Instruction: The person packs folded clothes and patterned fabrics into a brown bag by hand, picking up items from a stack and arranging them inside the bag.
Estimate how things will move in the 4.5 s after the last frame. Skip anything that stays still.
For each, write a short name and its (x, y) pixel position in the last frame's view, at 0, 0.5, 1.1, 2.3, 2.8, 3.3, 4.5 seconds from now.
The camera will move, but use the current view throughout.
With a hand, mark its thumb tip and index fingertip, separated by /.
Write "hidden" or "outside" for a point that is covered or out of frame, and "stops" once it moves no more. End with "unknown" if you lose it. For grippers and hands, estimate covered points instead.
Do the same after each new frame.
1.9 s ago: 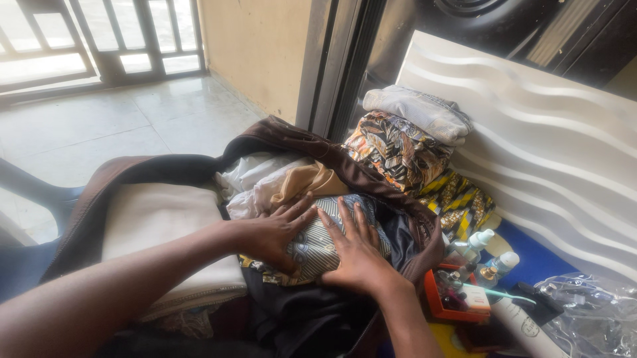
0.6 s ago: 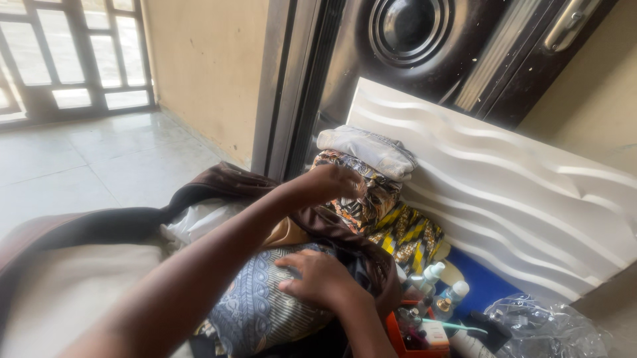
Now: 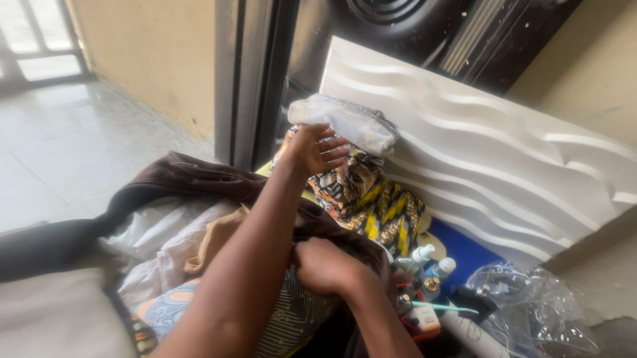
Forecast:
grey and gold folded fabric: (346, 121) (346, 121) (346, 121) (343, 113) (341, 113) (341, 110) (321, 139)
left hand: (326, 127)/(333, 135) (311, 165)/(314, 169) (307, 146)/(308, 150) (308, 145)/(315, 146) (312, 149)/(319, 149) (315, 146)/(321, 147) (297, 125)/(303, 122)
right hand: (302, 267)/(289, 267) (315, 211)/(296, 197) (314, 206)/(308, 199) (384, 124)/(388, 129) (385, 117)/(389, 118) (379, 113)/(382, 110) (359, 168)/(362, 155)

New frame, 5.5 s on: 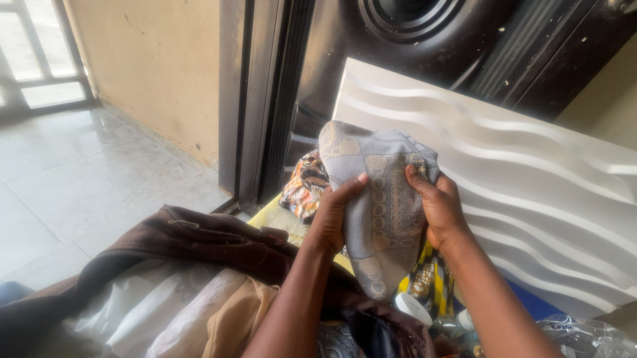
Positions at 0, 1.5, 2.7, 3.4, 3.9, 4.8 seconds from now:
grey and gold folded fabric: (381, 201) outside outside outside outside outside
left hand: (365, 180)/(364, 181) outside/(284, 337) outside/(273, 303) outside/(304, 346) outside outside/(269, 336)
right hand: (408, 167)/(400, 167) outside/(330, 328) outside/(371, 344) outside outside/(393, 348) outside/(403, 285)

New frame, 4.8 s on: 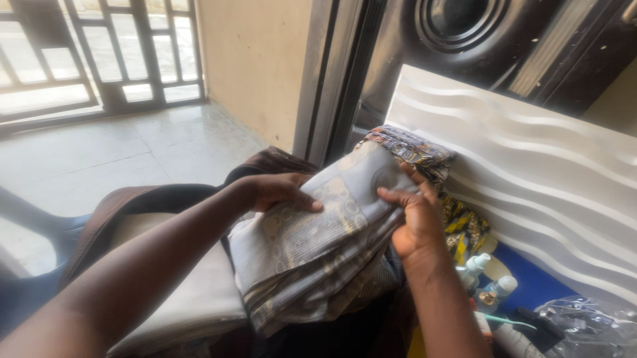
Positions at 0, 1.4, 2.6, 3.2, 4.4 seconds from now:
grey and gold folded fabric: (317, 239) (155, 268) (157, 267) (159, 261) (172, 247)
brown bag: (239, 259) (239, 259) (232, 299) (217, 304) (234, 239)
left hand: (318, 208)/(328, 195) (140, 266)/(130, 232) (73, 294)/(49, 253) (36, 276)/(46, 268) (100, 153)/(97, 174)
right hand: (384, 191)/(401, 166) (196, 254)/(217, 218) (112, 298)/(133, 246) (104, 325)/(120, 269) (123, 269)/(112, 236)

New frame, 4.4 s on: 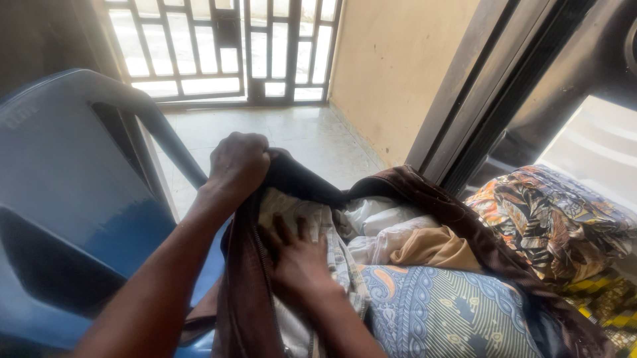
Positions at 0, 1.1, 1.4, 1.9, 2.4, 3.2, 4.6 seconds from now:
grey and gold folded fabric: (309, 254) (299, 274) (301, 278) (296, 289) (300, 293) (311, 289) (311, 289)
blue patterned folded fabric: (443, 313) (443, 313) (443, 313) (443, 313) (443, 313) (443, 313) (439, 331)
brown bag: (383, 273) (380, 306) stops
left hand: (268, 148)/(261, 166) (297, 219)/(287, 222) (294, 218)/(288, 217) (294, 218)/(290, 215) (327, 236)/(308, 217) (415, 249)/(397, 224) (441, 311)/(441, 260)
right hand: (262, 258)/(258, 224) (250, 255)/(272, 223) (256, 276)/(284, 244) (291, 290)/(334, 256) (291, 295)/(336, 255) (384, 299)/(411, 276) (449, 313)/(479, 290)

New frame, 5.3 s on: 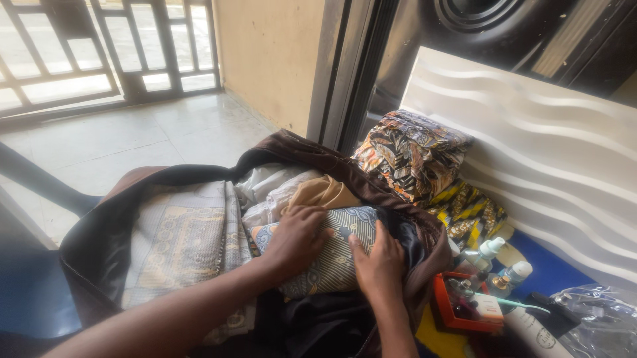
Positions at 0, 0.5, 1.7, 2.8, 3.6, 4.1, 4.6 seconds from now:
blue patterned folded fabric: (326, 251) (330, 251) (313, 227) (309, 204) (331, 185) (357, 168) (341, 225)
left hand: (334, 235)/(328, 214) (330, 232)/(312, 208) (303, 210)/(308, 195) (292, 194)/(297, 183) (309, 180)/(322, 171) (329, 172)/(327, 154) (322, 222)/(311, 208)
right hand: (351, 239)/(381, 221) (345, 246)/(391, 227) (392, 211)/(407, 193) (329, 211)/(364, 173) (355, 211)/(368, 181) (397, 184)/(410, 164) (377, 230)/(389, 213)

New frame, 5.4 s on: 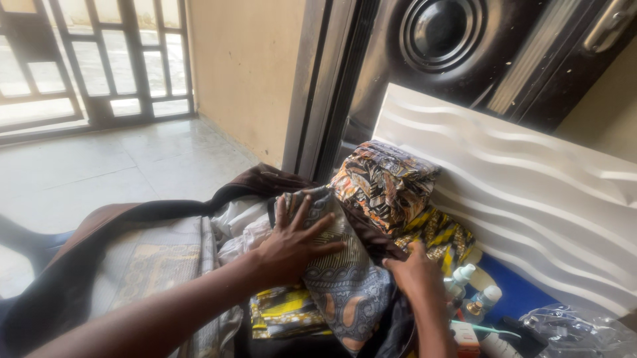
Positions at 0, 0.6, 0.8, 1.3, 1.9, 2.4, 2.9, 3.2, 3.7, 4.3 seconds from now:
blue patterned folded fabric: (338, 266) (336, 268) (333, 269) (334, 271) (334, 274) (335, 262) (343, 261) (332, 247) (335, 251) (336, 251)
brown bag: (229, 273) (227, 263) (225, 260) (234, 244) (231, 267) (233, 267) (229, 276) stops
left hand: (308, 293)/(349, 246) (308, 299)/(344, 252) (305, 301)/(342, 255) (307, 290)/(346, 258) (307, 312)/(350, 259) (346, 289)/(376, 278) (330, 272)/(343, 232) (305, 254)/(301, 214) (298, 258)/(296, 208) (291, 271)/(299, 209)
right hand: (388, 260)/(414, 245) (389, 255)/(394, 249) (400, 243)/(396, 232) (370, 231)/(363, 224) (393, 253)/(391, 235) (380, 247)/(376, 234) (376, 244)/(382, 223) (297, 258)/(313, 223) (299, 264)/(313, 222) (298, 258)/(313, 216)

